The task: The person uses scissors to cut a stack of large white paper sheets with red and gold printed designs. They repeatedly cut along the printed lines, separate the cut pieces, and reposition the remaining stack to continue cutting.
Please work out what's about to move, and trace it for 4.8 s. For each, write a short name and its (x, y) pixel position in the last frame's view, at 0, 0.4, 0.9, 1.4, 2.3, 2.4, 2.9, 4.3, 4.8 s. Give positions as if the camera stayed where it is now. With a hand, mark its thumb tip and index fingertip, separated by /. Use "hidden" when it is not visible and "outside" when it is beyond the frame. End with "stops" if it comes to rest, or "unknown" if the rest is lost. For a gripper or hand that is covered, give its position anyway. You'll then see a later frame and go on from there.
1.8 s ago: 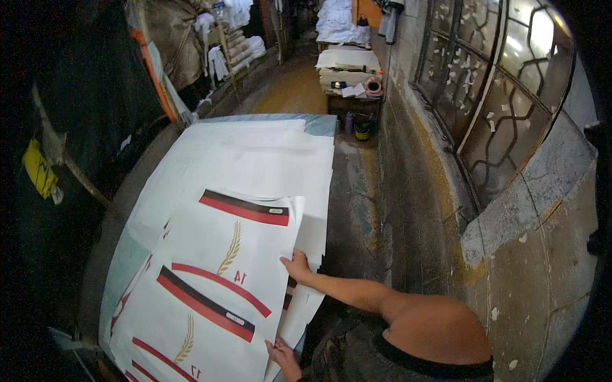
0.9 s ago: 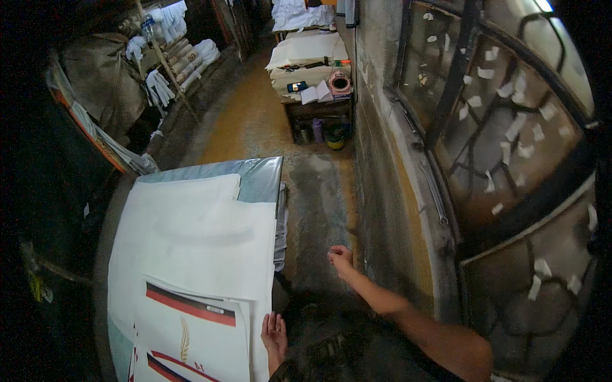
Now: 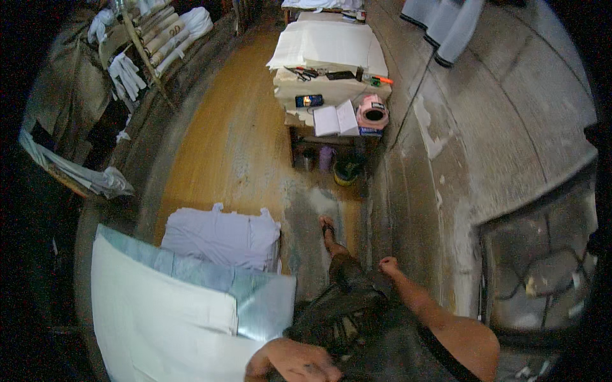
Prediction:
large black scissors: (304, 74) (304, 74) (296, 74) (243, 156) outside outside outside outside outside
left hand: outside (292, 194)/(289, 191) (307, 174)/(302, 175) (302, 242)/(292, 241) outside outside outside outside outside
right hand: (380, 259)/(379, 261) (321, 106)/(323, 105) (302, 86)/(305, 85) (245, 178)/(246, 178) outside outside outside outside outside

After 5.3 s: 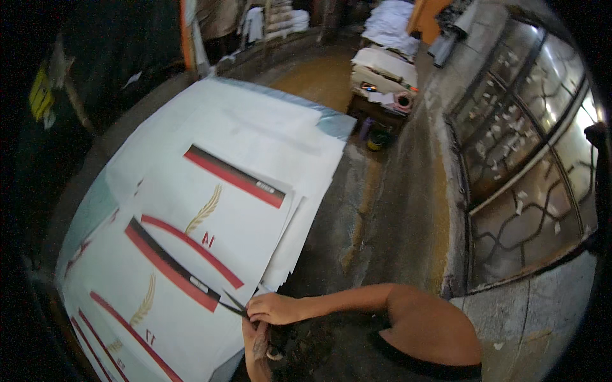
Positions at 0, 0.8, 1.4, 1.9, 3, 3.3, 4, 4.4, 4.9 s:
large black scissors: (241, 310) (239, 311) (273, 291) (285, 305) (239, 291) (223, 283) (170, 246) (144, 225) (123, 211)
printed paper sheet number 17: (153, 306) (153, 306) (150, 302) (149, 302) (149, 303) (148, 303) (139, 296) (141, 297) (132, 289)
left hand: (266, 315)/(253, 302) (253, 308)/(238, 296) (248, 307)/(253, 303) (241, 303)/(245, 303) (237, 296)/(236, 297) (234, 298)/(232, 297) (232, 307)/(239, 308) (254, 316)/(253, 317) (233, 316)/(240, 310)
right hand: (255, 321)/(253, 317) (260, 319)/(255, 310) (286, 312)/(292, 308) (295, 315)/(306, 314) (246, 301)/(259, 306) (222, 287)/(238, 295) (165, 248)/(181, 256) (135, 224)/(148, 227) (121, 217)/(133, 221)

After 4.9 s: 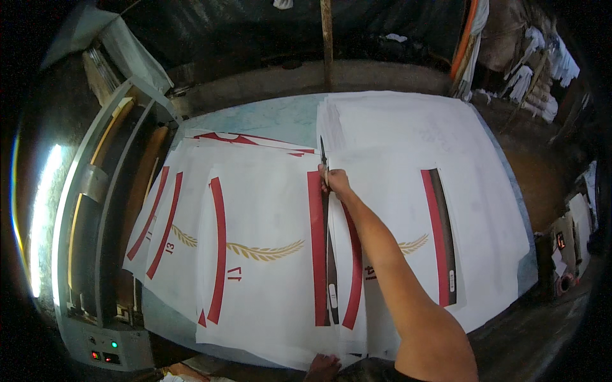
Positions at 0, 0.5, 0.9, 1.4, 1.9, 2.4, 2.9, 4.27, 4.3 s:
large black scissors: (324, 164) (367, 237) (425, 225) (378, 347) (362, 376) (348, 367) (345, 361) (342, 250) (341, 245)
printed paper sheet number 17: (266, 253) (260, 245) (241, 229) (247, 231) stops
printed paper sheet number 14: (404, 241) (404, 241) (434, 230) (440, 239) stops
printed paper sheet with red and black band: hidden (318, 271) (318, 271) (318, 271) (315, 276) (314, 277) (313, 277) (306, 263) (306, 263)
left hand: (324, 352)/(332, 350) (301, 336)/(301, 329) (259, 328)/(260, 324) (333, 342)/(340, 339) (334, 333)/(334, 336) (336, 335)/(331, 332) (338, 337)/(333, 332) (332, 347)/(330, 344) (330, 347)/(329, 346)
right hand: (317, 168)/(325, 183) (366, 257)/(386, 241) (421, 244)/(439, 231) (378, 365)/(382, 363) outside (350, 376)/(345, 381) (342, 371)/(342, 377) (336, 251)/(342, 269) (335, 245)/(342, 262)

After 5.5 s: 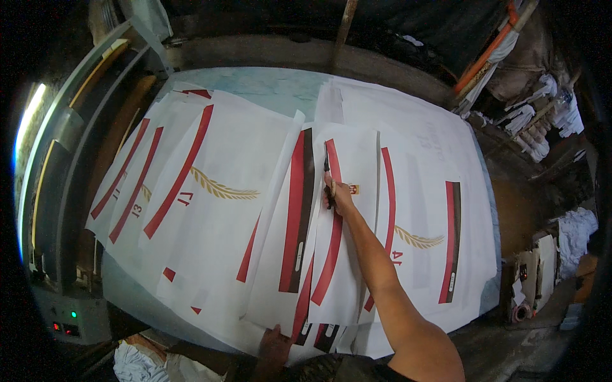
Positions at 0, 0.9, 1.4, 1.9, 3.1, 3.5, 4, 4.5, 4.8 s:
large black scissors: (329, 180) (324, 171) (323, 152) (235, 271) (139, 319) (132, 288) (132, 295) stops
printed paper sheet number 17: (220, 193) (220, 193) (220, 193) (220, 193) (220, 193) (226, 192) (249, 210) (228, 211) (231, 219)
printed paper sheet with red and black band: (282, 220) (283, 227) (283, 226) (295, 232) (295, 232) (295, 232) hidden hidden hidden
left hand: (280, 329)/(281, 322) (283, 337)/(279, 332) (282, 337)/(281, 330) (245, 311)/(238, 286) (155, 326)/(152, 313) (141, 298)/(133, 290) (174, 246)/(163, 236) (160, 260)/(156, 241) (167, 270)/(161, 251)
right hand: (326, 173)/(327, 190) (321, 158)/(323, 176) (323, 148)/(322, 163) (249, 298)/(262, 271) (177, 312)/(173, 297) (266, 266)/(282, 257) (311, 286)/(320, 280) (298, 284)/(302, 278) (298, 286)/(300, 281)

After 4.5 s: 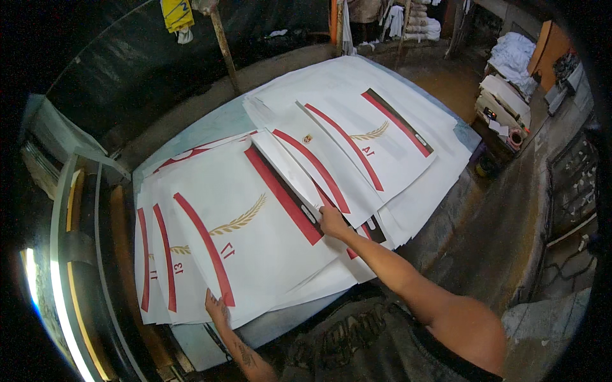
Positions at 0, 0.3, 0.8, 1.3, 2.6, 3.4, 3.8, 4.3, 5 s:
printed paper sheet number 17: (244, 224) (249, 228) (310, 152) (372, 129) (362, 134) (345, 154) (323, 138) (396, 112) (418, 127)
left hand: (221, 299)/(207, 287) (231, 303)/(217, 292) (287, 233)/(273, 224) (355, 176)/(339, 169) (367, 181)/(343, 169) (326, 200)/(306, 192) (350, 186)/(359, 194) (401, 167)/(402, 168) (418, 164)/(408, 164)
right hand: (324, 220)/(324, 215) (325, 219)/(324, 216) (392, 115)/(390, 112) (432, 135)/(432, 130) (406, 183)/(396, 171) (375, 214)/(363, 194) (360, 102)/(350, 95) (446, 123)/(444, 123) (461, 154)/(462, 155)

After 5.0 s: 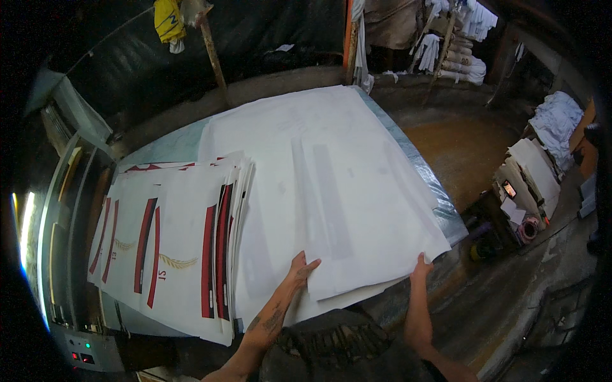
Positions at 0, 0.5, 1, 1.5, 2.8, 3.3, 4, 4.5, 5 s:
printed paper sheet number 17: (363, 205) (316, 223) (317, 226) (328, 222) (320, 227) (317, 225) (319, 233) (316, 231) (314, 227)
left hand: (321, 260)/(316, 253) (265, 290)/(246, 275) (264, 286)/(246, 272) (267, 284)/(253, 271) (269, 290)/(256, 279) (266, 289)/(253, 277) (281, 317)/(271, 310) (306, 325)/(299, 304) (273, 302)/(256, 289)
right hand: (421, 253)/(425, 253) (375, 266)/(383, 269) (372, 272)/(382, 271) (381, 264)/(396, 268) (386, 231)/(397, 220) (382, 226)/(393, 207) (394, 250)/(399, 238) (395, 255)/(396, 235) (395, 258)/(398, 235)

